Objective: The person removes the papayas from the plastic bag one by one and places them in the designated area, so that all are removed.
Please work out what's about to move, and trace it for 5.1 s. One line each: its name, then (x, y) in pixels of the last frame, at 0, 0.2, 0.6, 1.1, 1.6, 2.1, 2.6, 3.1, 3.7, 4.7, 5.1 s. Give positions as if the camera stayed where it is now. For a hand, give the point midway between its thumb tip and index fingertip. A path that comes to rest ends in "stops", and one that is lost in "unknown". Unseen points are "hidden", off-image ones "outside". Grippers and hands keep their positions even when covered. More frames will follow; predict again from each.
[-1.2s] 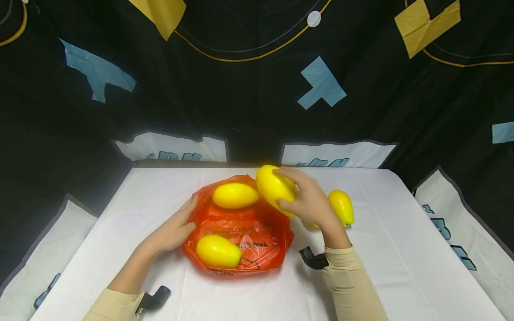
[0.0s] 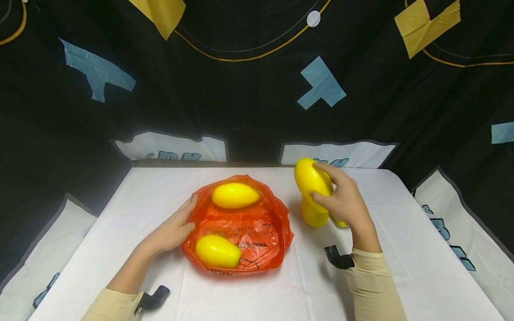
large yellow papaya: (314, 183) (319, 184) (331, 185) (341, 186) (355, 190) (361, 195) (366, 201) (365, 207) stops
right hand: (307, 178) (312, 178) (324, 179) (335, 180) (349, 181) (354, 185) (359, 191) (358, 197) (356, 198) (357, 180) (349, 174)

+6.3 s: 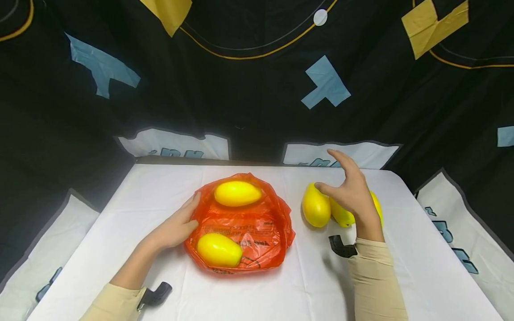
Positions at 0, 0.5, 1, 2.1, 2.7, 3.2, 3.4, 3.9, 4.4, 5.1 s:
right hand: (315, 168) (296, 166) (280, 167) (256, 174) (244, 178) (236, 185) (233, 186) (227, 188) (222, 192) (220, 195)

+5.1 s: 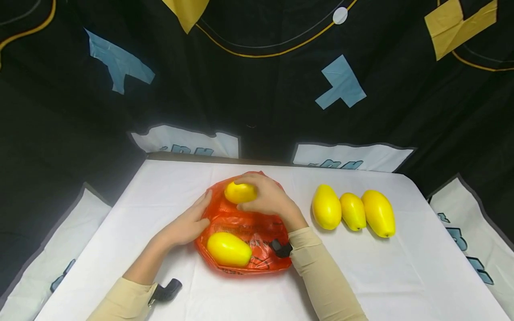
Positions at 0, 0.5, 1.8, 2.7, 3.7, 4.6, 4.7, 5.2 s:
long yellow papaya: (245, 192) (244, 193) (244, 198) (246, 206) (253, 203) (271, 194) (273, 193) (289, 189)
right hand: (231, 194) (232, 197) (235, 201) (236, 206) (245, 203) (264, 197) (266, 196) (281, 192)

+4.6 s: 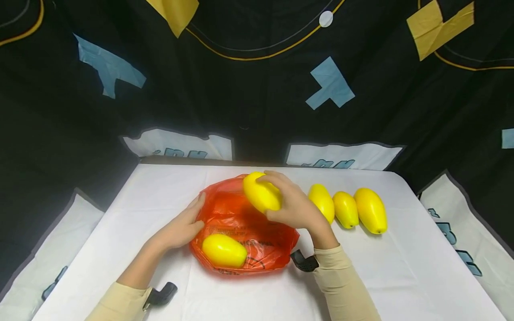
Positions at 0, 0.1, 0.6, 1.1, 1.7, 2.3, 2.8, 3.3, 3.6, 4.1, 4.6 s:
long yellow papaya: (263, 193) (266, 193) (281, 189) (293, 189) (305, 192) (317, 200) (322, 207) (328, 215) (332, 221) (339, 228) (344, 238)
right hand: (257, 197) (259, 196) (273, 191) (284, 191) (295, 194) (307, 202) (312, 207) (320, 216) (323, 221) (330, 229) (335, 239)

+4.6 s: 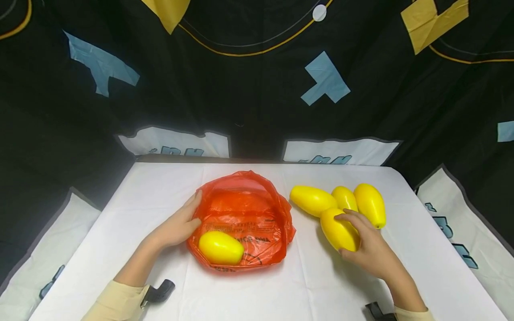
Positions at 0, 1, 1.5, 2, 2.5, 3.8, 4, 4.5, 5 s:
long yellow papaya: (340, 234) (334, 240) (337, 241) stops
right hand: (331, 234) (323, 241) (323, 241) (327, 229) (324, 216) (297, 195) (292, 193) (278, 189) (258, 189)

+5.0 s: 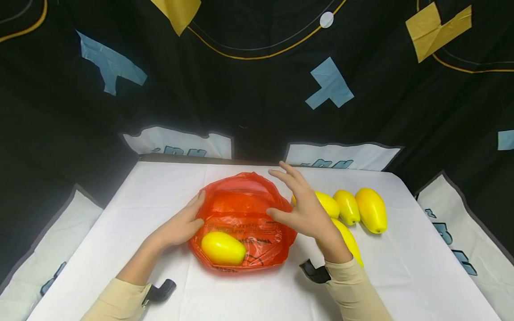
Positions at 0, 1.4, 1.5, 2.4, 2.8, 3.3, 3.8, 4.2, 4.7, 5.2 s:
small yellow papaya: (223, 248) (223, 248) (223, 248) (223, 248) (221, 245) (221, 245) (225, 241) (232, 237) (234, 237) (240, 231)
right hand: (262, 191) (234, 203) (232, 206) (221, 231) (213, 238) (208, 242) (215, 238) (218, 235) (220, 234) (225, 229)

